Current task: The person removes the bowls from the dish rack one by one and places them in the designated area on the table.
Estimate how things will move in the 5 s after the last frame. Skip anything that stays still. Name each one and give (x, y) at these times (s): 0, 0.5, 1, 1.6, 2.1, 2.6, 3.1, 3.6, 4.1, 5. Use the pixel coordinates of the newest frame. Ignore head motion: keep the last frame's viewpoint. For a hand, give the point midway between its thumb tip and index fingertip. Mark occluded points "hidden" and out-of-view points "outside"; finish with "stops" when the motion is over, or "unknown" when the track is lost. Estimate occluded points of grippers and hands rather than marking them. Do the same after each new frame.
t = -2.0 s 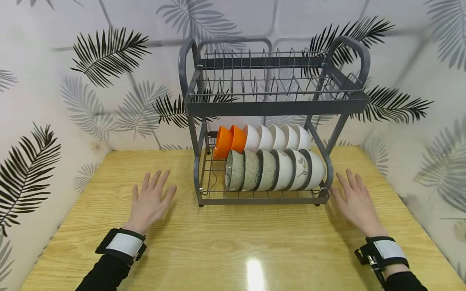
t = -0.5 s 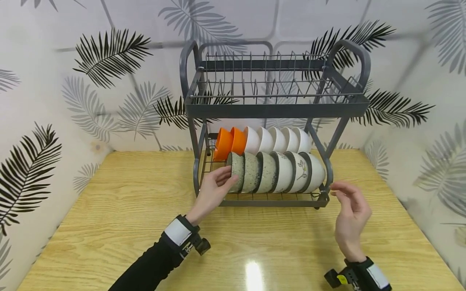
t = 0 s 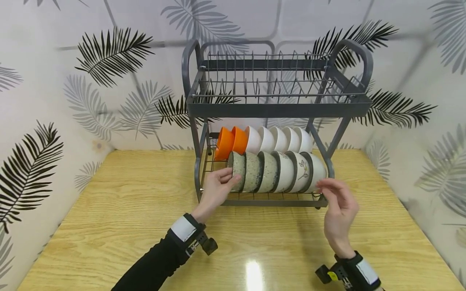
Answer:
speckled green-gray bowl with blue rim: (237, 171) (235, 171) (231, 173) (225, 172) (241, 195) (252, 217) (239, 230) (204, 232) (168, 207) (176, 165)
left hand: (239, 170) (235, 169) (228, 169) (222, 173) (242, 208) (243, 206) (230, 216) (196, 219) (164, 205) (176, 171)
right hand: (317, 180) (307, 178) (283, 185) (271, 184) (263, 178) (259, 190) (247, 200) (243, 208) (250, 210) (258, 214)

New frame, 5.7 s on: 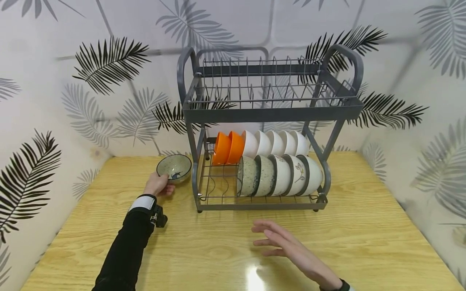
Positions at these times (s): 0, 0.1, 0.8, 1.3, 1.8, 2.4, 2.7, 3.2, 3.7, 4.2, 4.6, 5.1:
speckled green-gray bowl with blue rim: (248, 176) (248, 176) (248, 176) (248, 176) (248, 176) (248, 176) (243, 175) (241, 176) (239, 174) (225, 176) (224, 185) (228, 200)
left hand: (174, 174) (172, 174) (172, 169) (181, 184) (188, 195) (197, 199) (198, 200) (196, 201) (202, 202) (209, 205) (223, 211) (234, 218)
right hand: (258, 219) (259, 219) (263, 215) (256, 194) (237, 171) (235, 162) (234, 161) (227, 162) (230, 156) (235, 156) (240, 161) (241, 176)

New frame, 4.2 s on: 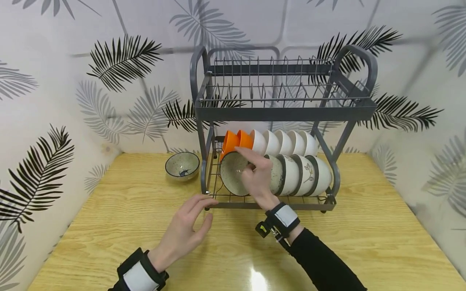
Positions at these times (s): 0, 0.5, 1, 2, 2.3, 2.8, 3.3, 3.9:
speckled green-gray bowl with blue rim: (239, 174) (238, 182) (241, 197) (243, 210) (243, 213) (236, 211) (219, 205) (187, 185)
left hand: (218, 203) (232, 209) (242, 217) (243, 230) (242, 231) (236, 230) (222, 224) (196, 205)
right hand: (244, 155) (249, 160) (249, 175) (249, 189) (249, 192) (253, 186) (263, 192) (269, 192)

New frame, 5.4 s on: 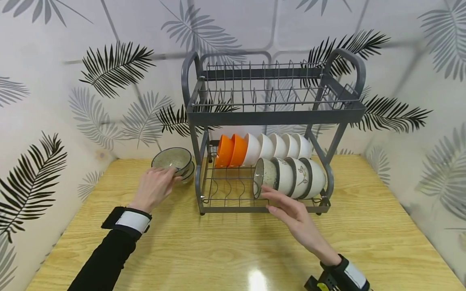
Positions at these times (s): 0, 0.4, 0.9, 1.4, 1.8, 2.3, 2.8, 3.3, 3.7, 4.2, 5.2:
speckled green-gray bowl with blue rim: (265, 177) (265, 177) (265, 177) (265, 177) (265, 177) (265, 177) (265, 177) (265, 177) (265, 177) (264, 178) (251, 178)
left hand: (182, 175) (185, 172) (185, 175) (187, 175) (187, 176) (189, 174) (191, 173) (193, 176) (195, 176) (195, 169) (220, 171)
right hand: (265, 197) (264, 198) (262, 199) (261, 200) (260, 200) (264, 197) (264, 194) (256, 185) (253, 175) (252, 169) (262, 162)

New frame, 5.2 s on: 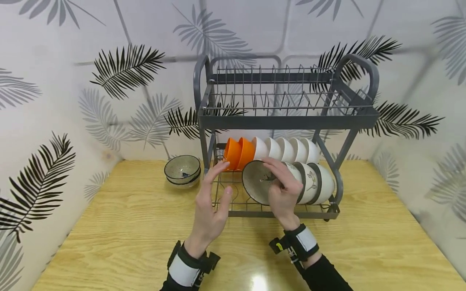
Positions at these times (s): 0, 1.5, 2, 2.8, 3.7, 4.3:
speckled green-gray bowl with blue rim: (261, 182) (271, 213) (268, 214) (260, 209) (224, 193) (191, 180)
left hand: (230, 174) (271, 234) (269, 236) (261, 230) (228, 214) (200, 200)
right hand: (271, 166) (276, 188) (274, 188) (278, 174) stops

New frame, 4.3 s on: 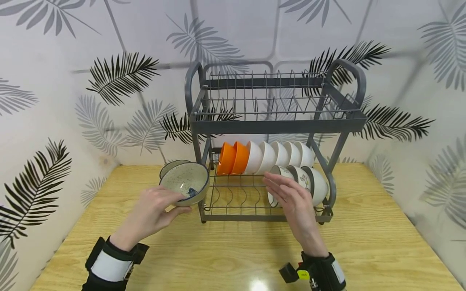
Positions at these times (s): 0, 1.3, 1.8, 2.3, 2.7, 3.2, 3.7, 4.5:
speckled green-gray bowl with blue rim: (184, 184) (176, 164) (177, 166) stops
left hand: (193, 204) (189, 172) (190, 176) (189, 179) (190, 178) (192, 176) (193, 171) (192, 169)

